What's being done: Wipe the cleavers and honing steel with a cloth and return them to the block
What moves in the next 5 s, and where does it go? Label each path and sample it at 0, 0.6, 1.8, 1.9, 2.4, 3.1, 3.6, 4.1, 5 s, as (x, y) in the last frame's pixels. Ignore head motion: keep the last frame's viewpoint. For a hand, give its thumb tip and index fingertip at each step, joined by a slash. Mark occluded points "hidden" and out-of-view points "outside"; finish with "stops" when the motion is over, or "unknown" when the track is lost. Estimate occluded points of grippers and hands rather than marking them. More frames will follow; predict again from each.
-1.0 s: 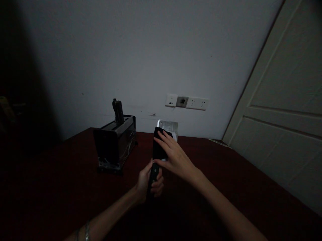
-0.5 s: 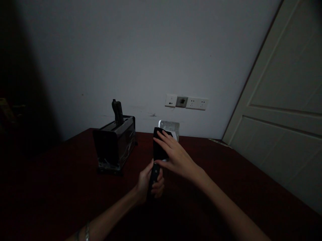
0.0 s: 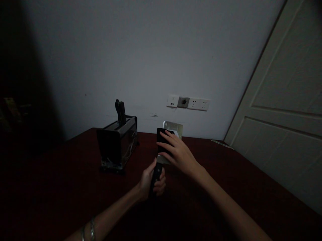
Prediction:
black and white cloth: (165, 141) (196, 146) (185, 164) (185, 164) (191, 157) (193, 153) (196, 148) (171, 151) (171, 149)
left hand: (156, 159)/(161, 177) (155, 157)/(161, 174) (164, 164)/(166, 171) (165, 164)/(167, 171) (168, 166)/(166, 173) (174, 171)/(166, 174) (169, 167)/(166, 172) (169, 169)/(167, 172) (170, 172)/(168, 175)
right hand: (162, 155)/(157, 144) (194, 143)/(192, 139) (182, 168)/(180, 163) (183, 168)/(180, 163) (193, 151)/(189, 149) (197, 146)/(193, 144) (201, 143)/(197, 139) (169, 163)/(165, 150) (169, 165)/(165, 148)

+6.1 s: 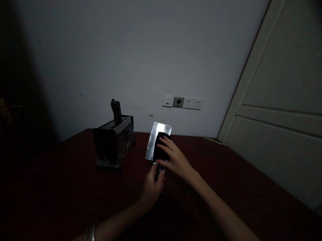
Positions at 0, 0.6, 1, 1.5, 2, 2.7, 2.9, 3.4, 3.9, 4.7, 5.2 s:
steel cleaver with curved edge and black handle: (157, 152) (157, 151) (156, 151) (157, 152) (156, 152) (157, 151) (157, 152) (156, 151) (156, 150) (155, 149) (162, 144)
black and white cloth: (162, 147) (163, 147) (162, 147) (165, 148) (165, 148) (164, 147) (165, 148) (165, 147) (166, 145) (179, 156) (181, 159)
left hand: (165, 170)/(163, 172) (164, 170)/(163, 172) (164, 170)/(163, 171) (165, 170)/(164, 172) (164, 169)/(163, 171) (165, 170)/(164, 171) (165, 170)/(164, 171) (165, 169)/(164, 170) (165, 168)/(162, 169) (162, 165)/(161, 168) (169, 156)/(167, 159)
right hand: (160, 160)/(157, 144) (162, 161)/(158, 146) (161, 161)/(157, 146) (164, 163)/(158, 149) (164, 161)/(159, 147) (162, 161)/(157, 148) (165, 162)/(158, 149) (165, 161)/(158, 149) (165, 156)/(160, 147) (178, 161)/(175, 155) (180, 158)/(175, 143)

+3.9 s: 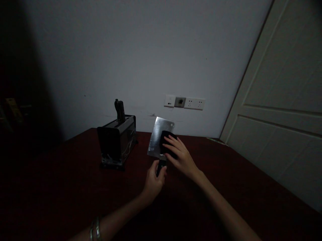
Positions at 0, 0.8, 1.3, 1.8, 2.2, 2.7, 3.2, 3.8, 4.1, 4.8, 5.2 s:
steel cleaver with curved edge and black handle: (158, 149) (158, 148) (164, 143) (167, 137) (166, 137) (166, 130) (172, 133) (161, 128) (133, 105) (92, 83) (99, 90)
black and white cloth: (168, 143) (180, 155) (183, 158) stops
left hand: (166, 166)/(164, 167) (164, 163)/(163, 166) (171, 154)/(169, 157) (177, 142)/(177, 148) (174, 140)/(176, 147) (176, 134)/(180, 134) (174, 116)/(173, 117) (170, 118)/(170, 120) (140, 80)/(142, 84) (95, 53)/(99, 60) (103, 65)/(106, 69)
right hand: (167, 154)/(162, 145) (180, 160)/(177, 155) (182, 157)/(177, 142) (178, 171)/(170, 149) (173, 164)/(169, 146) (171, 117)/(169, 116) (173, 103)/(169, 108) (161, 100)/(156, 95) (161, 117)/(156, 119) (147, 157)/(149, 152) (147, 157)/(149, 152)

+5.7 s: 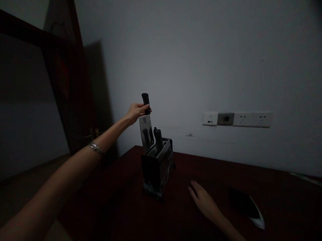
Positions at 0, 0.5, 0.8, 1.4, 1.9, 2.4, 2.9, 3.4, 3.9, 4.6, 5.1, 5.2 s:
steel cleaver with curved edge and black handle: (146, 124) (147, 124) (147, 125) (148, 125) (148, 126) (148, 126) (149, 128) (148, 136) (149, 142) (152, 141) stops
left hand: (149, 106)/(150, 108) (150, 107)/(151, 109) (151, 108)/(153, 110) (152, 108)/(153, 111) (152, 109)/(153, 111) (152, 110)/(153, 112) (152, 112)/(153, 114) (152, 120)/(153, 122) (153, 127)/(154, 128) (155, 136)/(155, 137) (156, 141)/(155, 142) (155, 141)/(155, 142)

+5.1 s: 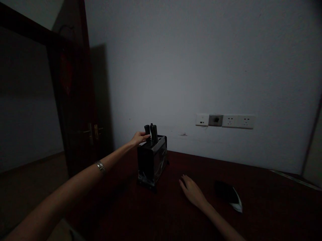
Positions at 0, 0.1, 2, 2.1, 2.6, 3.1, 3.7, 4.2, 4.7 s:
left hand: (151, 136)/(151, 136) (151, 136)/(151, 136) (138, 167)/(137, 168) stops
right hand: (180, 182)/(181, 177) (180, 181)/(182, 177) (180, 177)/(179, 173) (177, 167)/(177, 163) (155, 135)/(160, 128) (151, 137)/(156, 133) (152, 137)/(156, 136) (152, 134)/(156, 134) (151, 122)/(154, 120)

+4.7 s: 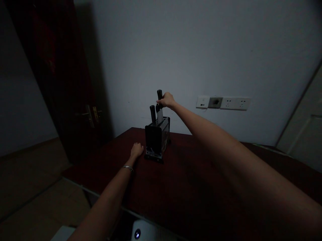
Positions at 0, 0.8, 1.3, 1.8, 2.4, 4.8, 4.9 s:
black and white cloth: (222, 161) (222, 161) (222, 161) (222, 161) (222, 161) (190, 137) (186, 127)
rectangular steel cleaver with black handle: (160, 113) (161, 80) (197, 74) (226, 105) (217, 135) (215, 139) (214, 139)
left hand: (142, 146)/(141, 147) (142, 146)/(141, 147) (141, 146)/(141, 146) (116, 121)/(117, 116) (205, 130)/(211, 153) (199, 134)/(198, 133) (188, 125)/(187, 123)
right hand: (157, 102)/(160, 100) (157, 62)/(165, 59) (196, 54)/(202, 54) (229, 90)/(229, 86) (223, 142)/(213, 132) (226, 139)/(228, 152) (224, 141)/(227, 153)

